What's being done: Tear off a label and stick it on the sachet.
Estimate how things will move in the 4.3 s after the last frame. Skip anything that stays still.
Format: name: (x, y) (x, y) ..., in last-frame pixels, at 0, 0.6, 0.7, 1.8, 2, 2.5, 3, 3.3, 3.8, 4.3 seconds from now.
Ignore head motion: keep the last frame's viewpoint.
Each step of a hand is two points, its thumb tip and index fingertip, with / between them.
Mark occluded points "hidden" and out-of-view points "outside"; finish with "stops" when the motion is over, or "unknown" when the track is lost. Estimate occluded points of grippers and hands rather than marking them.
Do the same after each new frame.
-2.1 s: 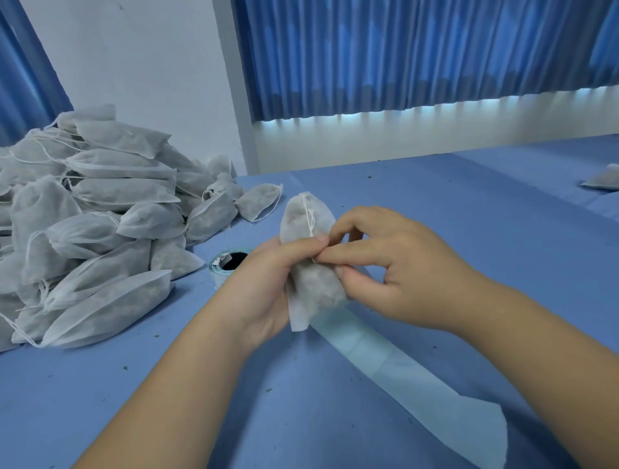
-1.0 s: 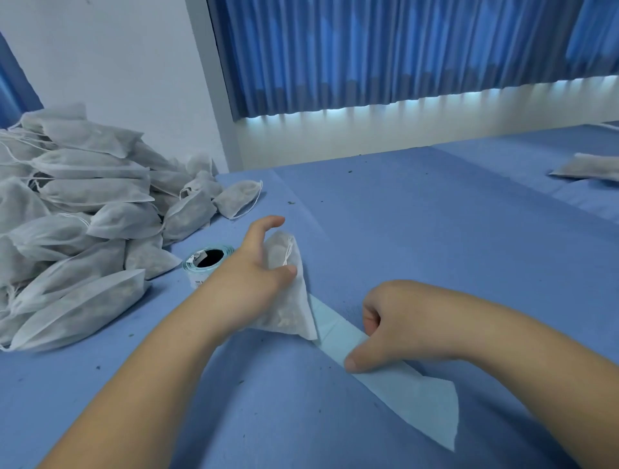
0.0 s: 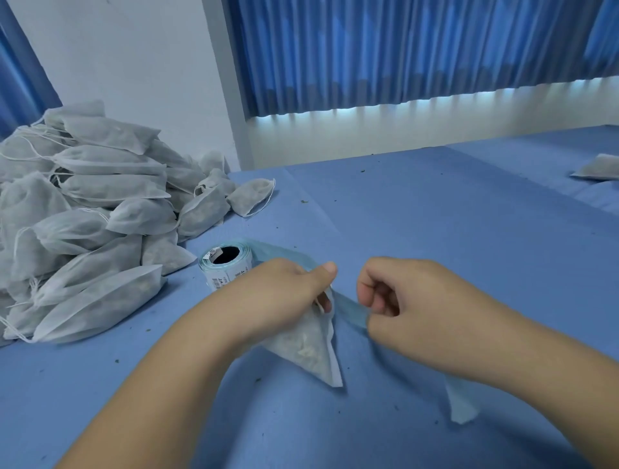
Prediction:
white drawstring sachet: (305, 338) (300, 342) (298, 346) (287, 360) (290, 361) (298, 360) (291, 355) (288, 355) (288, 357) (281, 360)
white barcode label: hidden (340, 317) (340, 320) (335, 317) (337, 317) (343, 314) (353, 305) (365, 305) (384, 298) (395, 270)
left hand: (336, 263)/(332, 313) (339, 306)/(327, 320) (338, 306)/(322, 318) (340, 350)/(338, 338) (342, 341)/(342, 336) (346, 339)/(345, 333) (341, 336)/(343, 333) (338, 335)/(342, 336) (335, 336)/(338, 336) (334, 346)/(330, 346)
right hand: (372, 314)/(366, 308) (345, 332)/(344, 318) (337, 335)/(342, 317) (338, 323)/(328, 322) (339, 321)/(332, 325) (347, 311)/(340, 322) (361, 302)/(362, 315) (381, 301)/(384, 315) (400, 290)/(410, 307) (411, 260)/(414, 278)

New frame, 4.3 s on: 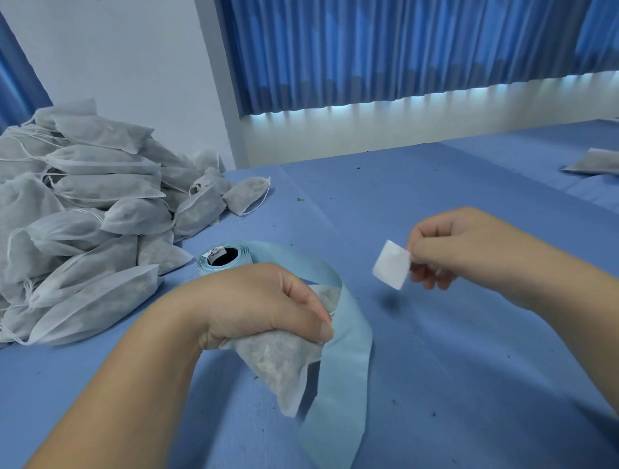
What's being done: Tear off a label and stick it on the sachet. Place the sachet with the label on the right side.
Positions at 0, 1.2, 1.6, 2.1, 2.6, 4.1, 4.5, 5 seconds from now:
white drawstring sachet: (280, 356) (329, 313) (331, 327) (322, 324) (356, 287) (447, 225) (479, 202) (579, 166)
white barcode label: (392, 265) (325, 226) hidden hidden (338, 241) (486, 184) (510, 166) hidden
left hand: (332, 341)/(329, 342) (337, 293)/(381, 260) (346, 306)/(391, 268) (332, 300)/(386, 262) (363, 266)/(349, 194) (448, 216)/(441, 215) (407, 207)/(422, 209) (357, 199)/(377, 188)
right hand: (407, 255)/(411, 273) (396, 229)/(383, 242) (378, 241)/(355, 250) (372, 259)/(353, 262) (347, 256)/(363, 213) (445, 187)/(425, 215) (466, 208)/(462, 214) (527, 203)/(528, 206)

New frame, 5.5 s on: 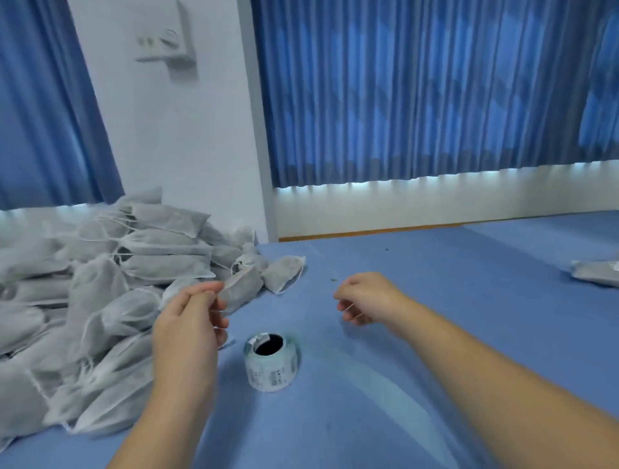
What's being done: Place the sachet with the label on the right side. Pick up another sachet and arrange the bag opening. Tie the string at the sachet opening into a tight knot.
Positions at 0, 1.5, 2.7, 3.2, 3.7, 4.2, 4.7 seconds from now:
white drawstring sachet: (241, 287) (251, 285) (355, 319) (366, 347) outside outside outside
left hand: (210, 300)/(223, 286) (213, 323)/(225, 308) (360, 329)/(366, 299) (358, 357)/(389, 339) (370, 359)/(402, 367) (391, 332)/(418, 361) (397, 349)/(379, 384)
right hand: (337, 297)/(337, 301) (269, 290)/(261, 289) (373, 275)/(344, 313) (400, 330)/(407, 351) (418, 335)/(424, 352) (400, 319)/(401, 339) (401, 342)/(399, 364)

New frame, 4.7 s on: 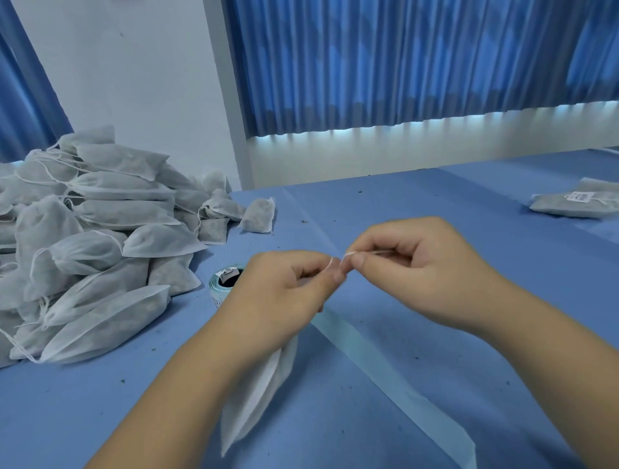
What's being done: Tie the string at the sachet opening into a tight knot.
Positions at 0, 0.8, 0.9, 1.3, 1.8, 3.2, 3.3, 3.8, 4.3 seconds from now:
white drawstring sachet: (261, 387) (274, 390) (274, 391) (259, 400) (251, 389) (276, 388) (278, 388) (289, 385) (302, 376)
left hand: (345, 266)/(328, 299) (333, 252)/(325, 277) (333, 254)/(326, 281) (337, 267)/(332, 295) (335, 279)/(336, 298) (333, 259)/(334, 280) (332, 255)/(330, 286) (339, 262)/(327, 289) (333, 251)/(327, 284)
right hand: (347, 258)/(342, 276) (338, 267)/(338, 279) (337, 272)/(336, 283) (344, 285)/(339, 294) (349, 293)/(343, 300) (331, 276)/(332, 292) (331, 278)/(331, 291) (331, 275)/(344, 281) (329, 267)/(332, 285)

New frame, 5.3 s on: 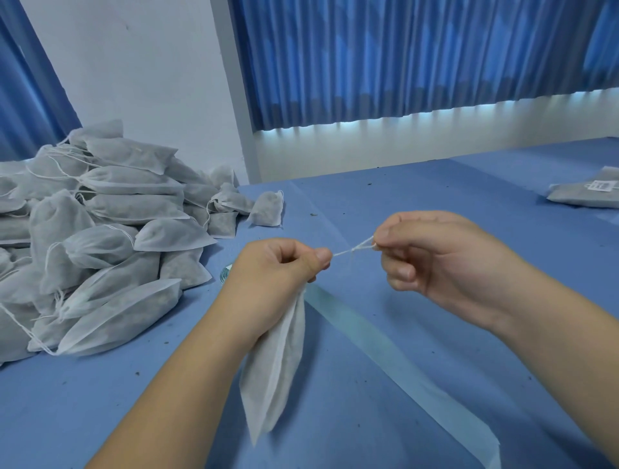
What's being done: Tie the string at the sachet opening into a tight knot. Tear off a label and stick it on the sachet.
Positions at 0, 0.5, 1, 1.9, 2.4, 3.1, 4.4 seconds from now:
white drawstring sachet: (274, 363) (273, 365) (274, 360) (276, 363) (272, 363) (324, 327) (315, 278)
left hand: (329, 248)/(330, 269) (334, 257)/(337, 279) (313, 245)/(311, 262) (309, 244)/(294, 259) (326, 264)/(306, 275) (324, 290)/(329, 308) (314, 258)/(312, 208)
right hand: (373, 251)/(384, 252) (376, 227)/(381, 236) (333, 297)/(317, 277) (371, 245)/(375, 250) (386, 224)/(386, 226) (397, 208)/(403, 217) (362, 321)/(407, 324)

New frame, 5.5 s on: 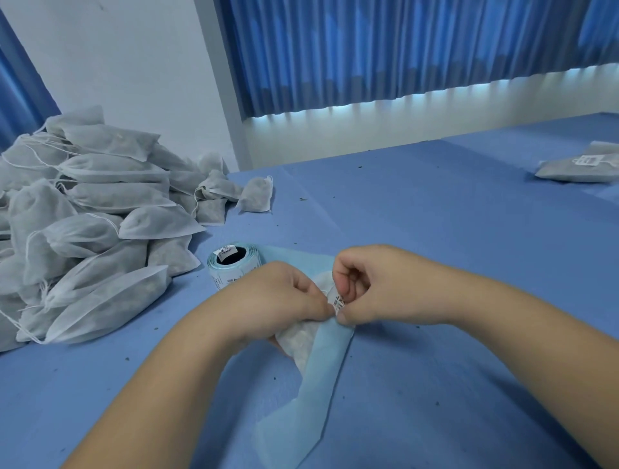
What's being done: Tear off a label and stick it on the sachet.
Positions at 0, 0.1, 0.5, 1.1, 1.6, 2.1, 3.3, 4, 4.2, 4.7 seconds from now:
white drawstring sachet: (300, 334) (298, 335) (297, 334) (299, 332) (294, 323) (287, 316) (325, 284) (322, 287) (324, 288) (331, 285)
label roll with blue backing strip: (234, 264) (234, 264) (234, 264) (232, 266) (231, 264) (224, 259) stops
white barcode label: (337, 304) (336, 305) (341, 301) (349, 294) (356, 289) (357, 251) (335, 212) (336, 212) (332, 209) (338, 188)
left hand: (335, 313)/(327, 322) (332, 312)/(327, 321) (330, 309)/(341, 310) (325, 310)/(347, 307) (312, 308)/(326, 309) (304, 300)/(316, 303) (321, 270)/(338, 245) (309, 270)/(340, 229) (310, 272)/(338, 233) (325, 270)/(335, 234)
right hand: (337, 319)/(341, 297) (336, 317)/(341, 301) (330, 308)/(333, 302) (335, 305)/(337, 303) (365, 282)/(366, 290) (368, 251)/(372, 254) (353, 212)/(352, 211) (358, 215)/(352, 212) (354, 208)/(349, 213) (358, 198)/(348, 218)

